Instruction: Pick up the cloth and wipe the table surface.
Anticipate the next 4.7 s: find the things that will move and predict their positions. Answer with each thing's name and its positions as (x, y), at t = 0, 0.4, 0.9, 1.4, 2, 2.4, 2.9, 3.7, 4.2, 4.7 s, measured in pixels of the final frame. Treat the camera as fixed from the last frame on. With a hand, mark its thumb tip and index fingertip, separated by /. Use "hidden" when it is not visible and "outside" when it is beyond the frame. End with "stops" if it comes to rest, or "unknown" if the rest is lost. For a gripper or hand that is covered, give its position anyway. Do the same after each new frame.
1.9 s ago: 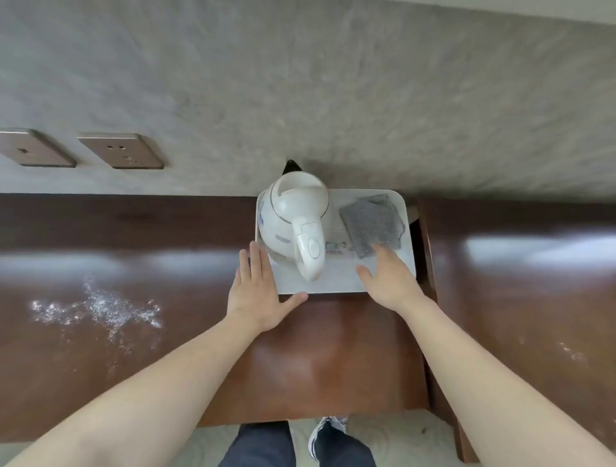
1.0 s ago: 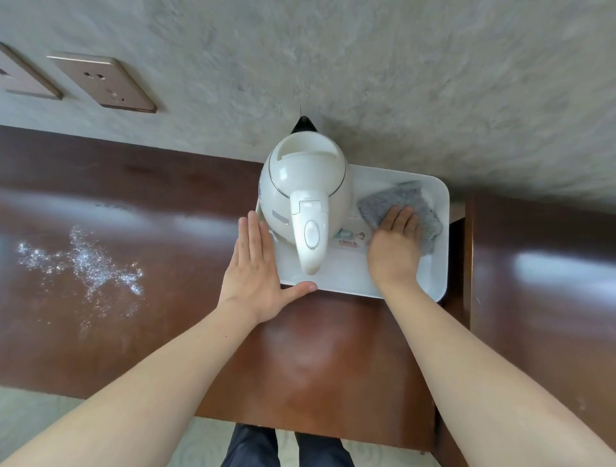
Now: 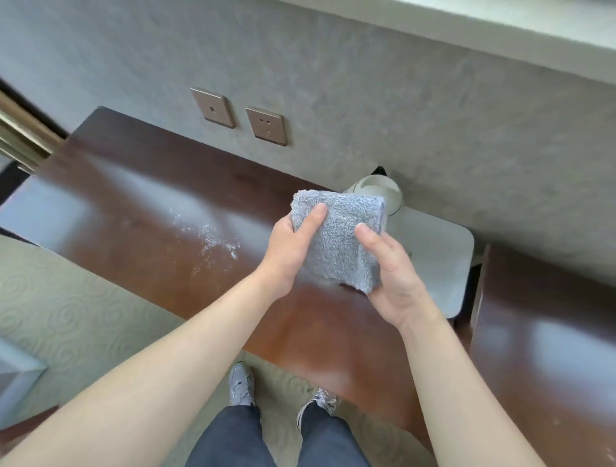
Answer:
gray folded cloth: (338, 238) (203, 252) (213, 250) (252, 186) (209, 177) (177, 191) (165, 228) (203, 185) (153, 243) (192, 199)
left hand: (323, 204)/(333, 211) (209, 235)/(211, 228) (170, 252)/(171, 246) (154, 223)/(145, 203) (151, 219)/(146, 200) (155, 222)/(147, 201) stops
right hand: (357, 224)/(340, 216) (219, 249)/(236, 238) (228, 235)/(226, 236) (252, 171)/(261, 184) (197, 175)/(217, 169) (175, 200)/(176, 188) (166, 245)/(165, 228) (198, 192)/(201, 176) (151, 262)/(156, 236) (182, 208)/(192, 189)

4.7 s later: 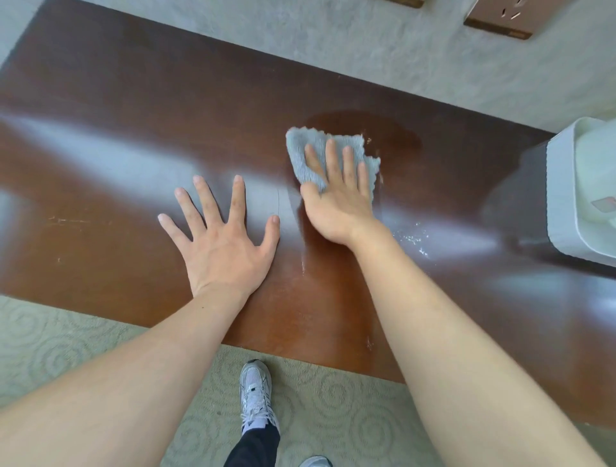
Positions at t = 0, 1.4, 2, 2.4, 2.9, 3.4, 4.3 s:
gray folded cloth: (333, 163) (329, 173) (330, 185) (330, 119) (330, 259) (480, 278) (430, 286)
left hand: (271, 216)/(233, 180) (272, 216)/(234, 178) (271, 215)/(233, 177) (270, 215)/(232, 178) (272, 216)/(234, 178) (296, 230)/(273, 187) (357, 252)/(333, 205)
right hand: (310, 183)/(311, 145) (300, 183)/(308, 152) (303, 193)/(331, 157) (302, 128)/(317, 94) (303, 276)/(308, 233) (506, 286)/(471, 275) (397, 285)/(456, 257)

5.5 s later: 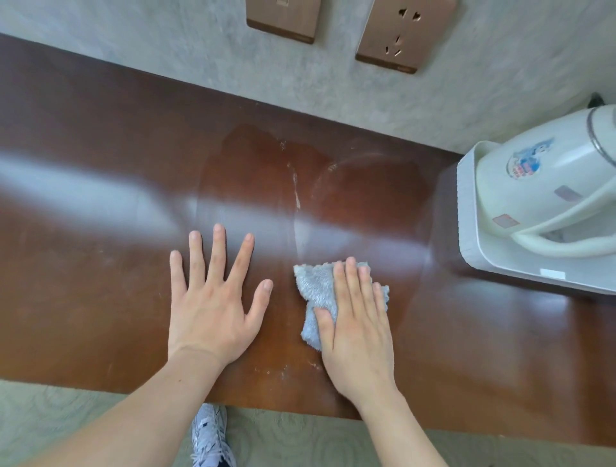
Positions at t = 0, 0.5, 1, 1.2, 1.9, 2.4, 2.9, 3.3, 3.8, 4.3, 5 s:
gray folded cloth: (337, 300) (361, 153) (308, 213) (335, 168) (345, 170) (220, 138) (340, 198) (351, 339) (322, 257) (304, 369) (322, 194)
right hand: (324, 304)/(342, 265) (352, 145)/(376, 133) (293, 218)/(308, 181) (318, 164)/(344, 140) (329, 166)/(352, 143) (202, 139)/(212, 108) (324, 201)/(343, 174) (345, 335)/(351, 295) (296, 252)/(328, 221) (274, 373)/(317, 333) (308, 191)/(318, 166)

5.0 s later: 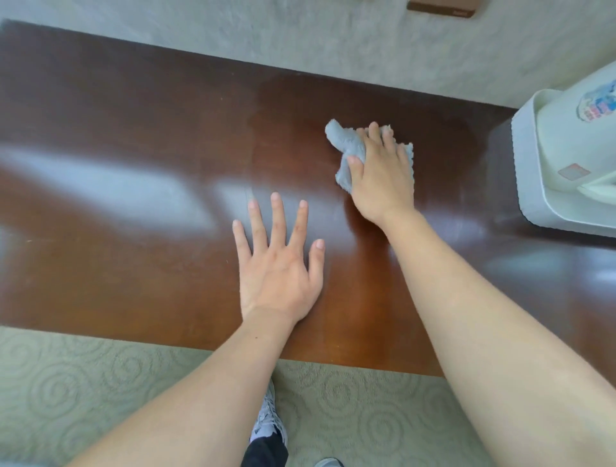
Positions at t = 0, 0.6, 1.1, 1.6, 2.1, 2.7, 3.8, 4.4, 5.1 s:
gray folded cloth: (371, 159) (334, 206) (317, 106) (287, 129) (223, 92) (300, 272) (286, 248) (307, 296) (392, 295)
left hand: (317, 240)/(299, 202) (242, 209)/(227, 171) (244, 208)/(229, 171) (241, 205)/(228, 172) (242, 200)/(228, 169) (235, 204)/(225, 168) (231, 202)/(217, 162) (230, 204)/(208, 164) (287, 215)/(279, 176)
right hand: (357, 155)/(364, 130) (312, 198)/(335, 170) (296, 96)/(319, 75) (273, 129)/(281, 99) (202, 90)/(207, 62) (275, 282)/(300, 241) (256, 243)/(286, 210) (282, 296)/(309, 258) (370, 294)/(398, 261)

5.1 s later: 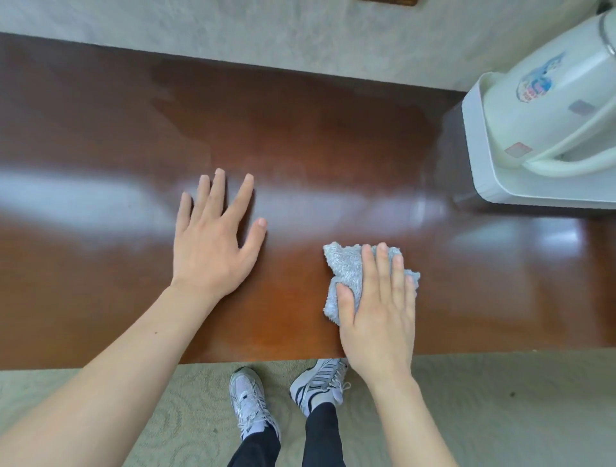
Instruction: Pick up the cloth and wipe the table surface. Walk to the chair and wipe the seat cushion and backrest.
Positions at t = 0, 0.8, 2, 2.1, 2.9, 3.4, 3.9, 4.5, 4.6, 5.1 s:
gray folded cloth: (369, 283) (438, 203) (437, 190) (442, 229) (422, 130) (425, 290) (489, 318) hidden hidden hidden
left hand: (258, 216)/(245, 176) (377, 217)/(358, 178) (381, 213)/(362, 173) (381, 214)/(362, 174) (377, 215)/(358, 177) (377, 213)/(362, 178) (436, 263)/(447, 215) unknown
right hand: (348, 285)/(372, 250) (421, 203)/(436, 175) (424, 194)/(440, 167) (426, 232)/(447, 205) (407, 132)/(421, 107) (409, 294)/(423, 255) (517, 301)/(424, 274) unknown

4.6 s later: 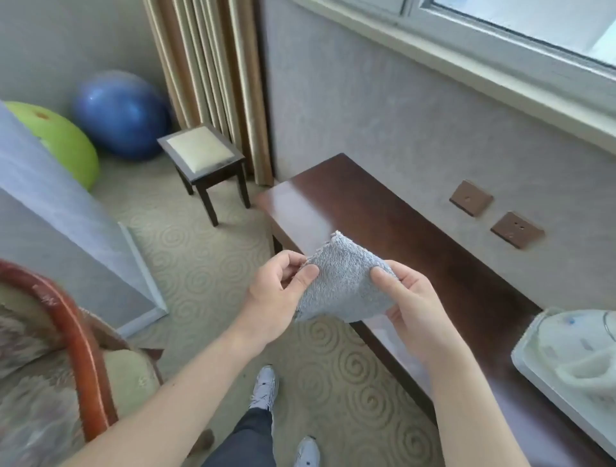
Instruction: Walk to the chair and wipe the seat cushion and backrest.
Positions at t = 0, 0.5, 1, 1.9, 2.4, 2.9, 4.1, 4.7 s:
gray folded cloth: (345, 279) (55, 438) outside (52, 406) (52, 421) (25, 466) (50, 464) outside
left hand: (317, 267)/(317, 270) (5, 458)/(29, 413) outside outside outside outside outside outside
right hand: (369, 271)/(356, 274) (58, 444)/(65, 409) outside (49, 404)/(55, 406) (34, 438)/(50, 410) outside/(19, 466) outside/(47, 464) outside

